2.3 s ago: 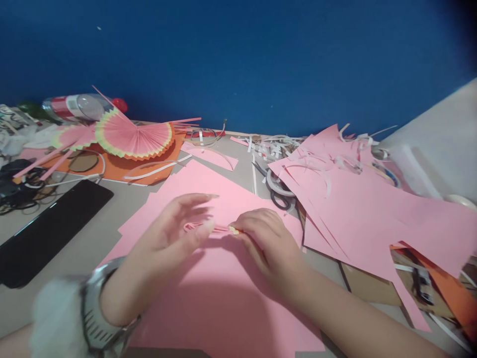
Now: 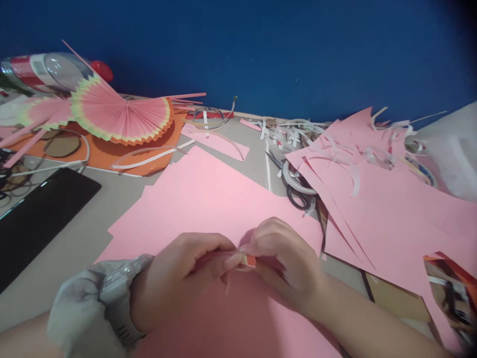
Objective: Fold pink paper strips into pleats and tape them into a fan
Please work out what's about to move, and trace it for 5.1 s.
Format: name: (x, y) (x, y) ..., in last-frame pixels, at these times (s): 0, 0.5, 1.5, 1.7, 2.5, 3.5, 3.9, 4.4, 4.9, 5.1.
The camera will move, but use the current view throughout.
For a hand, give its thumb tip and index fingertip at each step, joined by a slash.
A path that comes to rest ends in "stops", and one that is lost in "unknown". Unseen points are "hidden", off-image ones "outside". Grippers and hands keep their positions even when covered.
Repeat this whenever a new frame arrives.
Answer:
small pleated pink paper strip with yellow and orange ends: (233, 259) (238, 265) (237, 243) (242, 262) (236, 259) (234, 253) (239, 242) (234, 236) (227, 243) (226, 245)
left hand: (241, 254)/(241, 275) (227, 266)/(240, 264) (221, 251)/(233, 246) (228, 264)/(239, 261) (223, 260)/(226, 260) (220, 264)/(223, 257) (211, 229)/(211, 247) (217, 225)/(216, 238) (198, 237)/(203, 241) (193, 243)/(201, 246)
right hand: (248, 256)/(243, 256) (247, 265)/(246, 271) (253, 242)/(246, 248) (238, 269)/(241, 247) (250, 259)/(264, 269) (265, 249)/(258, 254) (262, 246)/(257, 248) (255, 242)/(255, 248) (251, 245)/(249, 253) (248, 245)/(253, 258)

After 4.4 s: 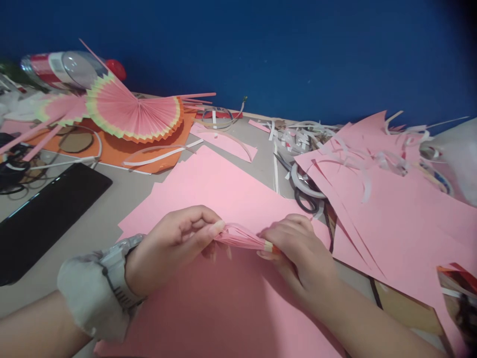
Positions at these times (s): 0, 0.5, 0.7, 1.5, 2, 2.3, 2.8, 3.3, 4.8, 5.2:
small pleated pink paper strip with yellow and orange ends: (243, 237) (235, 243) (234, 245) (236, 240) (232, 243) (238, 239) (244, 246) (242, 242) (236, 241) (237, 243)
left hand: (226, 225)/(225, 237) (207, 235)/(211, 240) (202, 241)/(208, 244) (212, 238)/(199, 249) (206, 232)/(195, 250) (213, 232)/(203, 246) (221, 250)/(227, 238) (205, 242)/(218, 236) (211, 238)/(232, 241) (214, 237)/(232, 228)
right hand: (264, 243)/(263, 249) (259, 246)/(257, 254) (256, 246)/(261, 259) (258, 247)/(262, 256) (251, 256)/(265, 264) (260, 242)/(266, 255) (273, 244)/(269, 257) (268, 241)/(267, 254) (260, 246)/(265, 259) (264, 247)/(266, 260)

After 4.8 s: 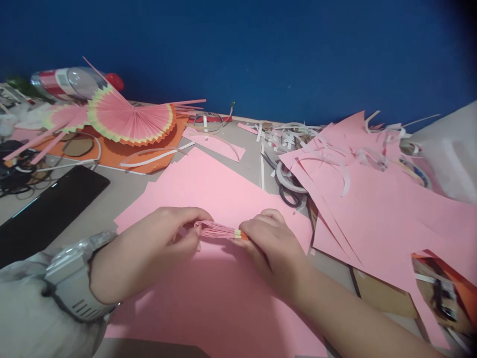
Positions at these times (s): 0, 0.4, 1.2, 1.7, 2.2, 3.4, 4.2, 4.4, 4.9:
small pleated pink paper strip with yellow and orange ends: (218, 231) (219, 232) (221, 228) (219, 229) (214, 237) (223, 245) (221, 248) (221, 245) (219, 245)
left hand: (196, 228)/(216, 232) (199, 227)/(216, 220) (204, 225)/(217, 221) (201, 227)/(218, 224) (207, 220)/(218, 209) (208, 241)/(214, 250) (207, 243)/(209, 249) (207, 243)/(208, 249) (211, 247)/(210, 245)
right hand: (239, 235)/(245, 247) (242, 235)/(245, 247) (240, 231)/(246, 246) (239, 236)/(244, 249) (228, 250)/(238, 257) (230, 247)/(233, 250) (230, 253)/(238, 257) (232, 252)/(237, 253) (238, 246)/(243, 252)

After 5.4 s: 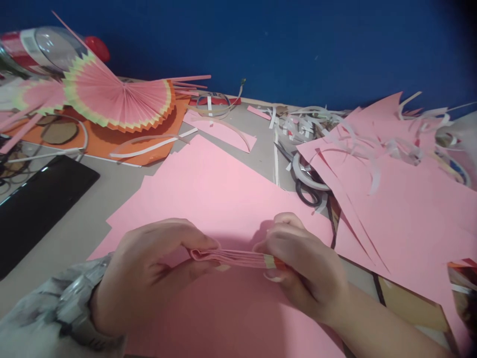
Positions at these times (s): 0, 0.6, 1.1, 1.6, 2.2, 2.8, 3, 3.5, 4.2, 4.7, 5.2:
small pleated pink paper strip with yellow and orange ends: (236, 259) (236, 257) (235, 260) (236, 269) (233, 279) (236, 263) (233, 262) (231, 253) (231, 247) (228, 251) (226, 257)
left hand: (216, 258)/(213, 251) (211, 258)/(215, 255) (206, 259)/(207, 268) (211, 278)/(220, 284) (206, 282)/(206, 308) (212, 253)/(204, 272) (218, 245)/(198, 275) (218, 233)/(208, 252) (206, 241)/(201, 261) (204, 254)/(204, 269) (203, 256)/(199, 281)
right hand: (270, 267)/(262, 265) (267, 267)/(260, 265) (265, 263)/(261, 266) (262, 261)/(258, 265) (258, 272)/(254, 274) (268, 265)/(258, 264) (260, 264)/(255, 264) (251, 263)/(250, 263) (255, 241)/(259, 255) (252, 243)/(259, 258) (248, 249)/(249, 259)

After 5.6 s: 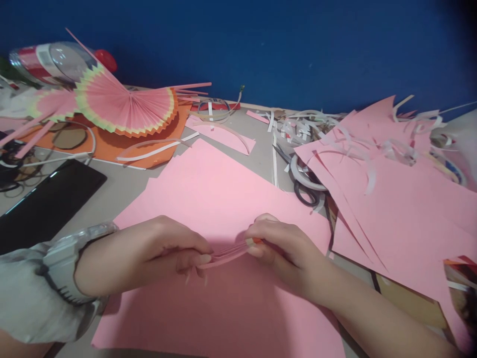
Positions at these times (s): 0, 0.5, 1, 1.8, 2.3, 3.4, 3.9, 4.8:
small pleated pink paper strip with yellow and orange ends: (227, 254) (225, 256) (222, 258) (234, 257) (233, 248) (236, 250) (233, 256) (242, 250)
left hand: (206, 255)/(207, 270) (208, 258)/(209, 270) (188, 262)/(202, 271) (211, 264)/(208, 275) (212, 253)/(207, 262) (199, 242)/(206, 253) (210, 250)/(218, 255) (196, 244)/(221, 236)
right hand: (246, 246)/(248, 256) (245, 250)/(252, 261) (244, 256)/(262, 267) (253, 244)/(255, 255) (254, 244)/(256, 256) (257, 256)/(258, 256) (251, 266)/(251, 262) (263, 257)/(260, 254)

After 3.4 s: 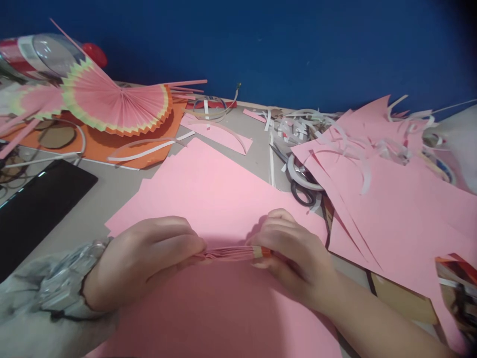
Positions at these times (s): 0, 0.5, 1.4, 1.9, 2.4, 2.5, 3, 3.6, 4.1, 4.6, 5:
small pleated pink paper strip with yellow and orange ends: (233, 254) (230, 260) (238, 254) (234, 240) (236, 224) (235, 224) (215, 225) (209, 223) (189, 243) (204, 230) (202, 229)
white tape roll with blue core: (303, 174) (303, 174) (303, 174) (303, 174) (303, 174) (303, 174) (303, 174) (303, 174) (303, 174) (299, 168) (319, 152)
left hand: (195, 247)/(202, 257) (206, 254)/(213, 259) (191, 249)/(217, 240) (208, 228)/(217, 230) (213, 227)/(231, 223) (214, 226)/(232, 234) (207, 216)/(215, 244) (211, 222)/(208, 240) (196, 214)/(207, 225) (200, 218)/(194, 212) (192, 216)/(193, 206)
right hand: (253, 260)/(255, 259) (248, 270)/(248, 265) (260, 260)/(257, 258) (243, 256)/(240, 228) (252, 241)/(266, 212) (252, 242)/(268, 211) (255, 255)/(254, 255) (242, 265)/(237, 271) (248, 270)/(239, 242) (322, 186)/(312, 186) (371, 149)/(356, 156)

